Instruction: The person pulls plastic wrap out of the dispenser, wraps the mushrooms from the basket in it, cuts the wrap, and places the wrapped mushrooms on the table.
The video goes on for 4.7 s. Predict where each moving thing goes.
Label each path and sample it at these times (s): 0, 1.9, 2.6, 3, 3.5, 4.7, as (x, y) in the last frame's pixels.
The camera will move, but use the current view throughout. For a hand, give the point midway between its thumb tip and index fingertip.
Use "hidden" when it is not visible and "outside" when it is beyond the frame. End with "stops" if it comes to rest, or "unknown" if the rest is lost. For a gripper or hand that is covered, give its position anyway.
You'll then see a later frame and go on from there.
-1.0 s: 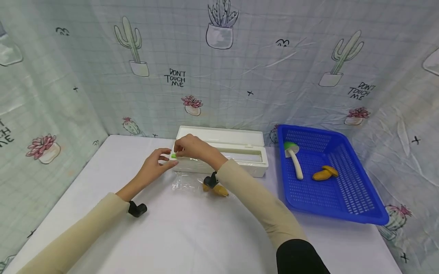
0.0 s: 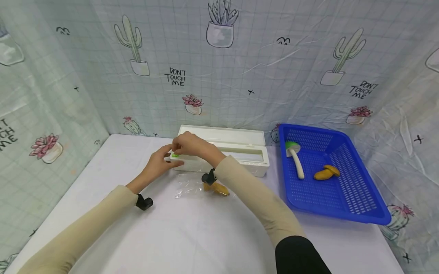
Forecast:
green cutter slider: (176, 155) hidden hidden (261, 159) hidden (261, 158)
left hand: (179, 153) (176, 151) (174, 152) (174, 152) (175, 157) (199, 167)
right hand: (173, 153) (233, 159) (261, 158) (262, 159) (236, 171) (207, 181)

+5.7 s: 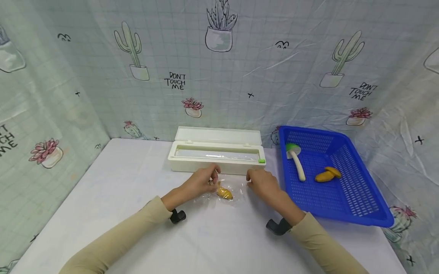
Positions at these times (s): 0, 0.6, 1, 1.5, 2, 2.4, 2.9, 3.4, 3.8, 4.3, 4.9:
yellow toy mushroom: (224, 193) (218, 191) (217, 191) (222, 187) (215, 199) (213, 195) (221, 197) (224, 195) (223, 187) (226, 185) (219, 187)
clear plastic wrap sheet: (227, 190) (212, 195) (215, 198) (217, 187) (214, 193) (213, 193) (219, 195) (223, 193) (221, 187) (223, 185) (217, 185)
left hand: (218, 182) (217, 185) (214, 192) (214, 183) (208, 186) (212, 183) (216, 197) (218, 190) (220, 185) (216, 185) (212, 182)
right hand: (246, 183) (214, 205) (225, 196) (220, 192) (214, 199) (216, 196) (219, 195) (220, 193) (224, 188) stops

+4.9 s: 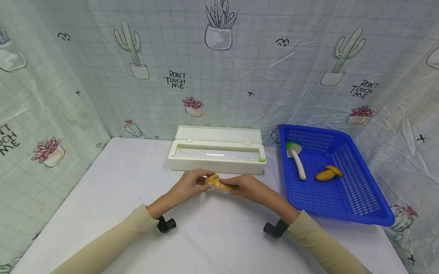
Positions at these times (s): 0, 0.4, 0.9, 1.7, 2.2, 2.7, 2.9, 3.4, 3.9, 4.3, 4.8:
yellow toy mushroom: (217, 183) (210, 185) (201, 183) (174, 169) (159, 165) (153, 161) (149, 158) stops
clear plastic wrap sheet: (217, 184) (210, 185) (200, 184) (172, 169) (158, 165) (152, 161) (149, 158) (146, 156) (147, 153) (148, 156) (147, 158)
left hand: (212, 181) (204, 181) (194, 180) (168, 170) (154, 166) (147, 163) (145, 160) (139, 157) (142, 153) stops
right hand: (224, 188) (217, 191) (209, 189) (180, 177) (164, 172) (156, 168) (153, 166) (146, 164) stops

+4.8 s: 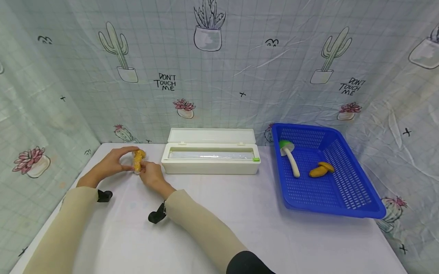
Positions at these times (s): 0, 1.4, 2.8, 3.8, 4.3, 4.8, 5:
left hand: (134, 160) (136, 161) (159, 168) (178, 161) (182, 156) (186, 159) (186, 158)
right hand: (139, 167) (157, 179) (223, 171) (238, 157) (240, 156) stops

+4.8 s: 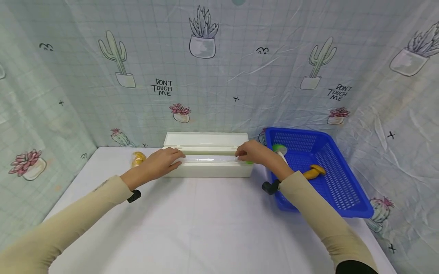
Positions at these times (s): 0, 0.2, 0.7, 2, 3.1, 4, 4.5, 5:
left hand: (181, 161) (182, 161) (182, 160) (181, 153) (179, 148) (177, 149) (174, 152) (172, 150)
right hand: (236, 159) (235, 159) (237, 161) (234, 154) (236, 147) stops

